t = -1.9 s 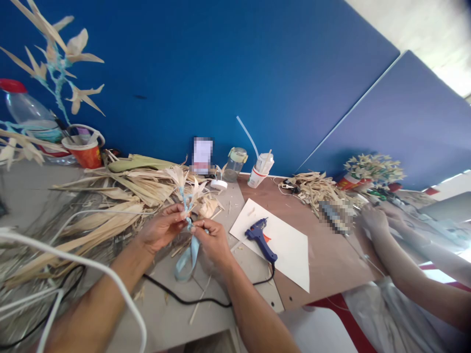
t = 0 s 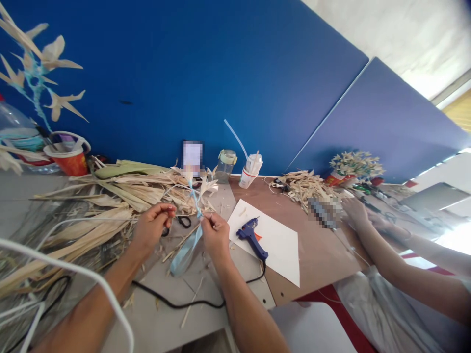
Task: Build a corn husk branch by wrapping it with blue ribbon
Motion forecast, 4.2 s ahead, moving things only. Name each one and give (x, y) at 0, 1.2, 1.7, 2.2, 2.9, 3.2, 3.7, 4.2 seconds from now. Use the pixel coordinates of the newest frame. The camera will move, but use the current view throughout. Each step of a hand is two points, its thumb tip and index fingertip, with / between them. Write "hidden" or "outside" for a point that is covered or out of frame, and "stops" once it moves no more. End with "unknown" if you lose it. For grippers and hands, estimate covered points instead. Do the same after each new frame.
corn husk flower branch with blue-wrapped stem: (197, 199) (170, 206) (167, 202) (167, 200) (166, 202) (165, 203) (162, 203) (163, 199)
light blue ribbon: (186, 251) (178, 262) (163, 266) stops
left hand: (175, 213)/(176, 208) (183, 221)/(182, 221) (175, 217)/(175, 223) (172, 218)/(173, 225) (174, 219)/(175, 229) (175, 220)/(175, 228) (170, 217)/(172, 219) (170, 215)/(170, 215)
right hand: (203, 218)/(199, 222) (185, 227)/(177, 227) (185, 213)/(172, 208) (174, 207)/(170, 199) (177, 207)/(175, 203) (177, 209)/(177, 205) (177, 213)/(175, 200) (173, 226)/(175, 229)

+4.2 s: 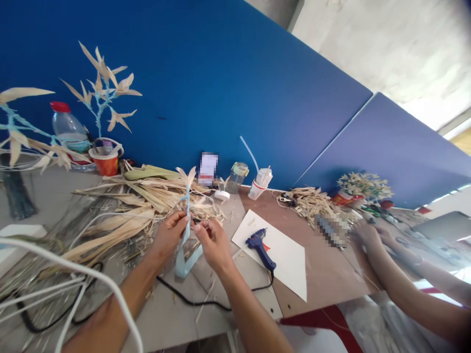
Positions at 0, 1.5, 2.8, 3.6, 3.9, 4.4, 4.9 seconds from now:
corn husk flower branch with blue-wrapped stem: (188, 201) (189, 209) (192, 208) (189, 205) (188, 206) (196, 208) (188, 213)
light blue ribbon: (184, 261) (197, 255) (184, 268) (194, 259) (191, 262) stops
right hand: (196, 225)/(196, 229) (202, 230)/(201, 233) (194, 238)/(192, 240) (193, 233)/(202, 237) (190, 237)/(197, 240) stops

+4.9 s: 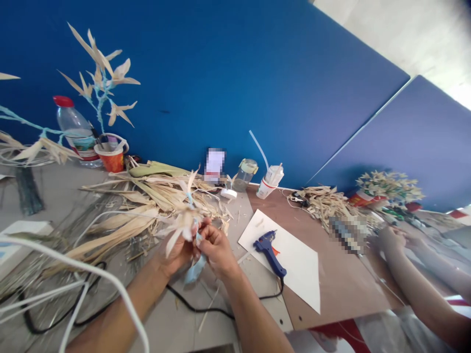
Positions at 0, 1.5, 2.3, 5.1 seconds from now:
corn husk flower branch with blue-wrapped stem: (191, 214) (200, 209) (204, 210) (204, 210)
left hand: (202, 226)/(200, 226) (207, 226)/(201, 225) (204, 228)/(208, 220) (205, 228)/(204, 225)

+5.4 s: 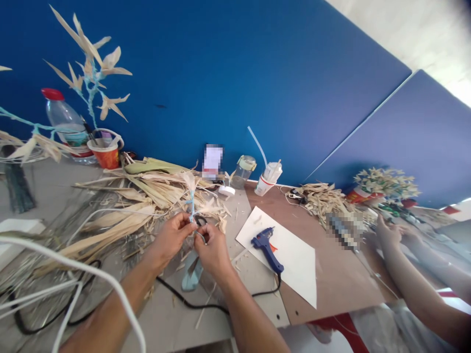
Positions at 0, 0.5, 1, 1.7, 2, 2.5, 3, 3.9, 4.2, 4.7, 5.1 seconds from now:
corn husk flower branch with blue-wrapped stem: (193, 204) (201, 204) (204, 203) (200, 203) (201, 203) (209, 205) (214, 207) (210, 205) (207, 203) (198, 198) (204, 200)
light blue ribbon: (191, 272) (190, 272) (192, 273) (186, 268) (187, 268) (189, 269) (188, 264) (183, 258) (183, 259) (182, 260) (178, 259)
left hand: (200, 224)/(196, 223) (203, 225)/(200, 222) (205, 228)/(201, 224) (204, 227)/(197, 225) (203, 228)/(198, 223) (209, 230)/(200, 218) (206, 231)/(201, 220) (202, 228)/(199, 220) (201, 227)/(198, 218) (197, 222)/(192, 214) (194, 223)/(192, 216)
right hand: (198, 236)/(198, 239) (199, 233)/(199, 237) (201, 233)/(199, 236) (209, 217)/(204, 226) (207, 219)/(202, 218) unknown

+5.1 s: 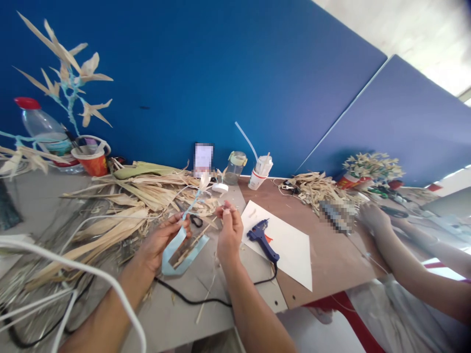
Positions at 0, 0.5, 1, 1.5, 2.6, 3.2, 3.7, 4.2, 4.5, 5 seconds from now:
corn husk flower branch with blue-wrapped stem: (196, 199) (206, 205) (208, 206) (208, 213) (212, 219) (209, 219) (209, 213) (214, 217) (214, 217) (212, 221)
light blue ribbon: (174, 259) (179, 260) (185, 259) (187, 260) (187, 258) (186, 261) (184, 261) (188, 264) (190, 270) (193, 274)
left hand: (187, 223)/(184, 216) (194, 226)/(191, 221) (195, 227)/(195, 220) (194, 230)/(200, 223) (203, 230)/(199, 227) (201, 233)/(203, 230) (200, 232)/(196, 228) (207, 236)/(206, 234) (207, 239)/(207, 226) (207, 246)/(209, 223)
right hand: (226, 209)/(224, 202) (213, 212)/(207, 210) (215, 213)/(211, 216) (217, 216)/(212, 215) (211, 222)/(210, 220) (211, 221)/(214, 220) (216, 221)/(212, 213) (213, 218)/(213, 221) (212, 218)/(215, 218) (209, 222)/(212, 224)

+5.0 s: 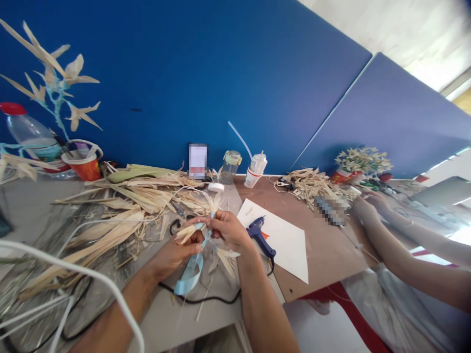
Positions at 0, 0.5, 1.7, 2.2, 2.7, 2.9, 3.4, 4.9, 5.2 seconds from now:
corn husk flower branch with blue-wrapped stem: (208, 222) (206, 216) (183, 203) (188, 206) (190, 207) (190, 207) (179, 211) stops
light blue ribbon: (191, 275) (184, 267) (191, 262) (190, 257) (187, 263) (188, 263) (187, 262) (191, 257) (191, 257)
left hand: (204, 246)/(205, 223) (199, 235)/(198, 218) (183, 218)/(175, 213) (187, 222)/(181, 216) (192, 223)/(186, 216) (191, 225)/(190, 217) (190, 228)/(189, 222) (185, 223)/(188, 216) (187, 225)/(189, 220)
right hand: (204, 222)/(208, 225) (212, 208)/(211, 215) (187, 228)/(183, 233) (190, 229)/(190, 232) (192, 234)/(191, 234) (193, 233)/(193, 233) stops

